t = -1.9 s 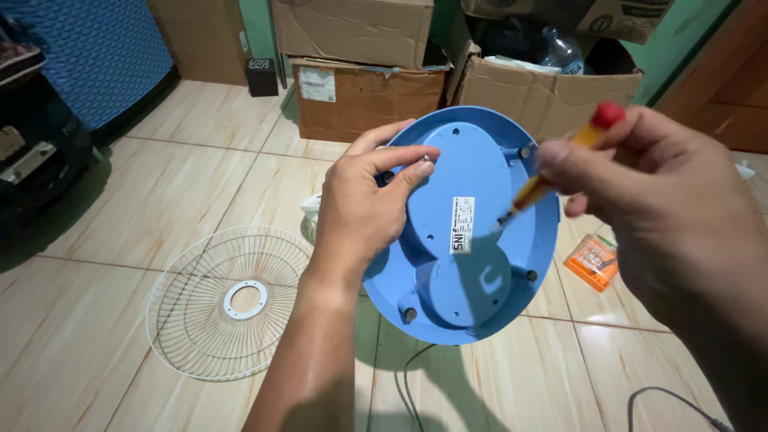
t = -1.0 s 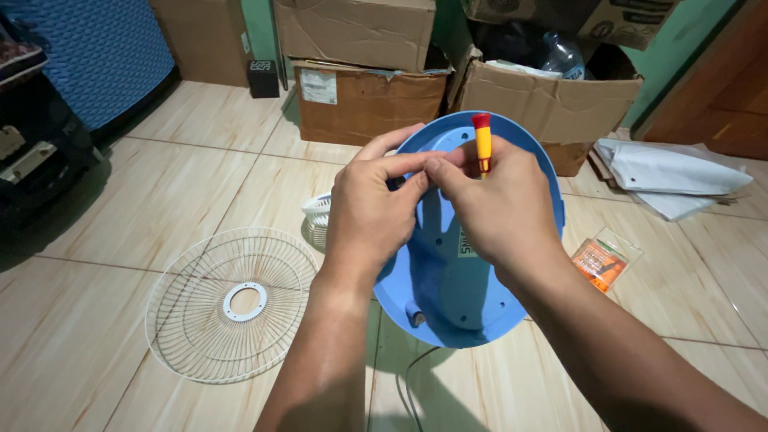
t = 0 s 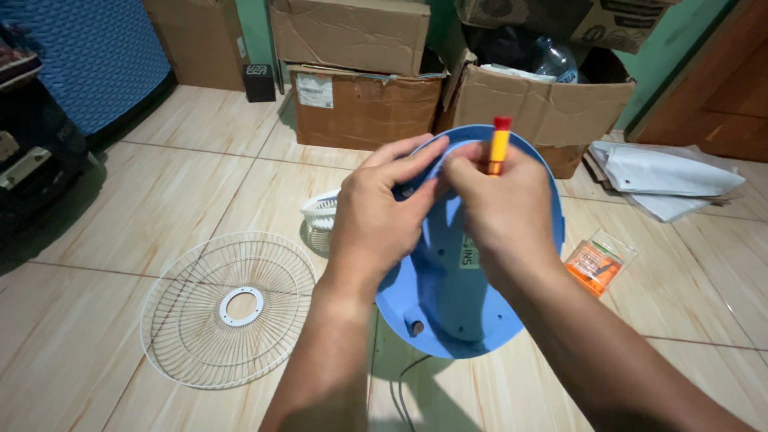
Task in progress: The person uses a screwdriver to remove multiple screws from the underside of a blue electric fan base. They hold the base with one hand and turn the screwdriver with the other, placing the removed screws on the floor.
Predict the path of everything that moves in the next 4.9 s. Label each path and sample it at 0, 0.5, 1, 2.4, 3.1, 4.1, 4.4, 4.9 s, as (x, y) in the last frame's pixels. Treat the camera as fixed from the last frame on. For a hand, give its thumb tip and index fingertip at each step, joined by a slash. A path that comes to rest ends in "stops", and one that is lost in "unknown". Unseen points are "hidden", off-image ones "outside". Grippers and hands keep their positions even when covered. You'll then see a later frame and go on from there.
yellow and red screwdriver: (496, 168) (513, 162) (506, 152) (500, 129) (486, 199) (507, 153) (509, 157) (516, 163)
left hand: (440, 181)/(442, 138) (439, 182)/(406, 145) (439, 181)/(417, 150) stops
right hand: (452, 158)/(451, 165) (473, 154)/(482, 152) (472, 156)/(480, 145) (469, 157)/(481, 142) (474, 199)/(464, 150) (466, 152)/(475, 150) (466, 152)/(475, 152) (469, 158)/(481, 154)

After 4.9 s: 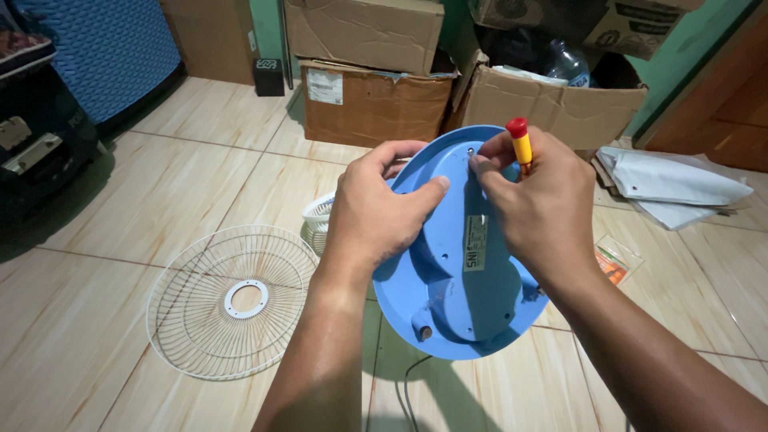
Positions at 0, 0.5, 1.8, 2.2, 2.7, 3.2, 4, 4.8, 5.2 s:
yellow and red screwdriver: (526, 167) (587, 181) (522, 222) (523, 196) (521, 203) (521, 199) (520, 198) (527, 196) (521, 185)
small metal screw: (470, 151) (469, 149) (454, 158) (454, 160) (455, 163) (459, 162) stops
left hand: (444, 180)/(427, 148) (440, 180)/(423, 149) (451, 170)/(428, 164) (450, 167)/(428, 166) (455, 167)/(429, 164) (455, 168)/(430, 164) (459, 173)/(435, 163) stops
right hand: (478, 161)/(491, 156) (614, 135)/(578, 163) (508, 232)/(508, 201) (507, 206)/(511, 172) (508, 213)/(507, 182) (509, 205)/(510, 179) (506, 207)/(508, 181) (518, 207)/(515, 184) (512, 202)/(508, 177)

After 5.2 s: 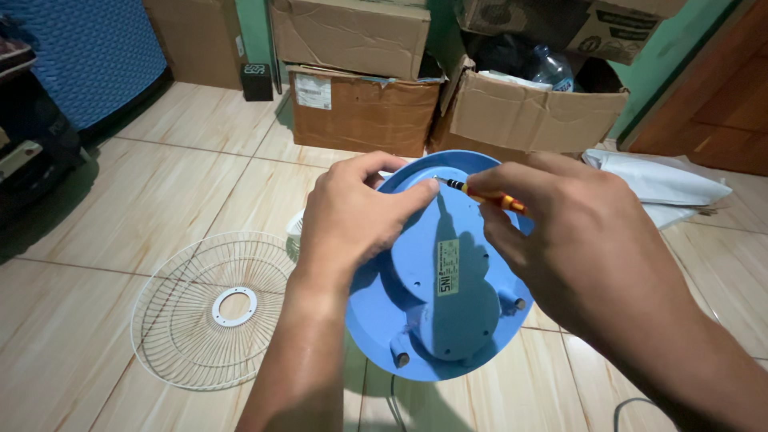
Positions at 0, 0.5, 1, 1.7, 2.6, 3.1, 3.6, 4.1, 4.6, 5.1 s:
yellow and red screwdriver: (494, 198) (470, 187) (466, 184) (485, 192) (480, 197) (475, 191) (471, 188) (465, 187) (455, 184) (477, 179)
right hand: (485, 216)/(481, 190) (475, 196)/(492, 194) (478, 195)/(528, 196) (466, 202)/(515, 179) (480, 203)/(515, 186) (473, 205)/(513, 183) (472, 202)/(507, 207) (475, 210)/(516, 218) (474, 205)/(507, 193) (474, 193)/(511, 183)

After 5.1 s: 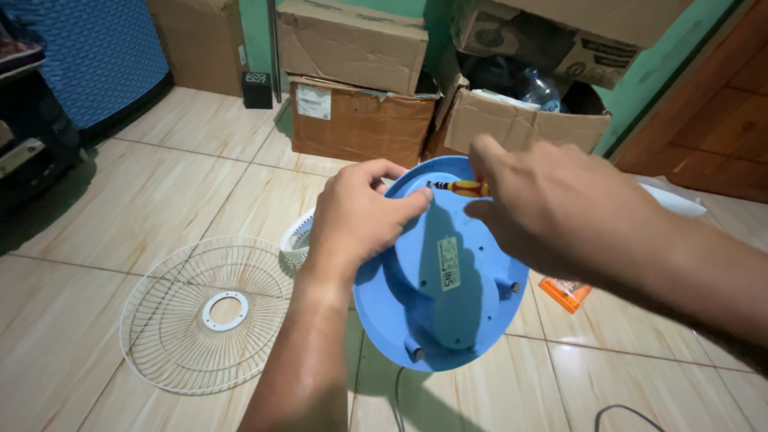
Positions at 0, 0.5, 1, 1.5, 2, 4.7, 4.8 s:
blue electric fan base: (442, 263) (439, 267) (438, 266) (440, 258) (444, 263) (418, 263) (425, 271)
yellow and red screwdriver: (475, 188) (456, 193) (464, 190) (471, 186) (503, 189) (526, 362) (526, 362)
small metal screw: (428, 185) (431, 190) (429, 190) (427, 181) (431, 184) hidden (404, 201)
left hand: (431, 196)/(412, 188) (430, 201)/(410, 188) (430, 201)/(409, 193) (427, 192)/(410, 186) (430, 195)/(410, 184) (416, 208)/(390, 193) (411, 210)/(386, 195)
right hand: (473, 200)/(506, 193) (467, 212)/(490, 194) (459, 203)/(486, 196) (455, 198)/(484, 187) (487, 199)/(497, 180) (517, 305)/(516, 303) (517, 302)/(516, 302)

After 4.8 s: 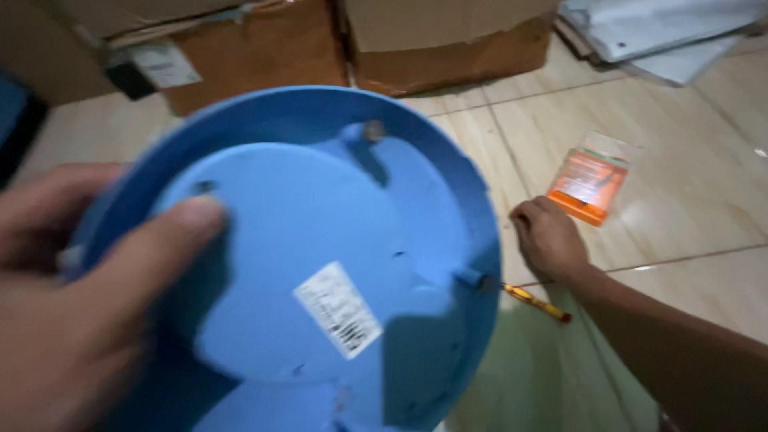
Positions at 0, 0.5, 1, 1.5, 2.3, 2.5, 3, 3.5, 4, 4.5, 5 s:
blue electric fan base: (300, 294) (298, 302) (286, 301) (296, 316) (280, 327) (270, 340) (272, 312) (289, 296) stops
small metal screw: (204, 187) (207, 179) (181, 184) (191, 202) (137, 185) (117, 201) (126, 159) (156, 138) (158, 134) (158, 147) (163, 142)
small metal screw: hidden hidden hidden (526, 195) (204, 350) (210, 336) (224, 321) (223, 392) (220, 396) (220, 401) (214, 407)
left hand: (209, 206)/(173, 186) (198, 201)/(187, 189) (172, 208)/(162, 203) (182, 222)/(174, 203) (139, 330)/(150, 255) (165, 402)/(146, 277) (202, 372)/(185, 296) (215, 350)/(221, 308) (217, 355)/(227, 312) stops
right hand: (513, 220)/(513, 218) (511, 222)/(516, 219) (523, 222)/(525, 219) (532, 186)/(532, 179) (229, 352)/(226, 332) (224, 337)/(228, 314) (235, 324)/(240, 296) (243, 385)/(237, 366) (235, 398)/(256, 372) (236, 407)/(241, 383) (234, 408)/(237, 391)

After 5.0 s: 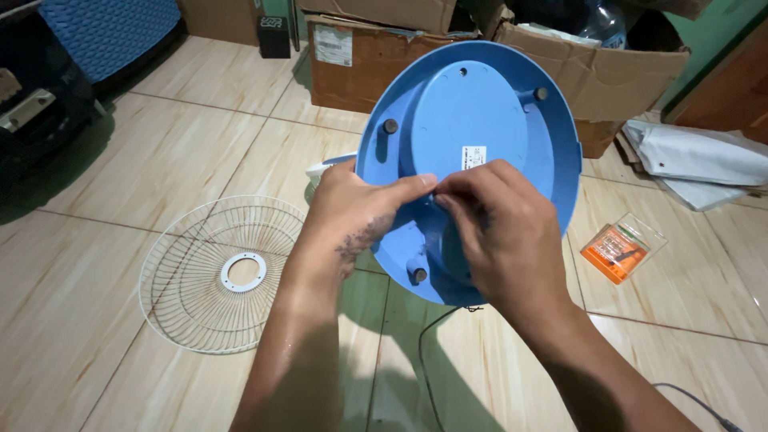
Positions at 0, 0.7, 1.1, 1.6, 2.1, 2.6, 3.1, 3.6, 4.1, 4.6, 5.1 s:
yellow and red screwdriver: (559, 307) (559, 307) (559, 307) (552, 311) (666, 257) (504, 240) (495, 231) (498, 237) (497, 235) (501, 235) (492, 217)
left hand: (428, 184)/(413, 177) (430, 191)/(405, 152) (430, 191)/(386, 138) (433, 190)/(389, 141) (436, 188)/(391, 136) (428, 189)/(385, 140) (426, 191)/(385, 138) (429, 193)/(391, 139) (428, 195)/(392, 141) (430, 195)/(393, 141) (434, 193)/(398, 140)
right hand: (442, 198)/(451, 189) (467, 240)/(439, 191) (629, 242)/(626, 247) (550, 322)/(558, 313) (647, 274)/(654, 268) (493, 249)/(490, 221) (488, 239)/(489, 213) (489, 245)/(485, 223) (488, 240)/(480, 225) (490, 238)/(482, 226) (495, 237)/(481, 212)

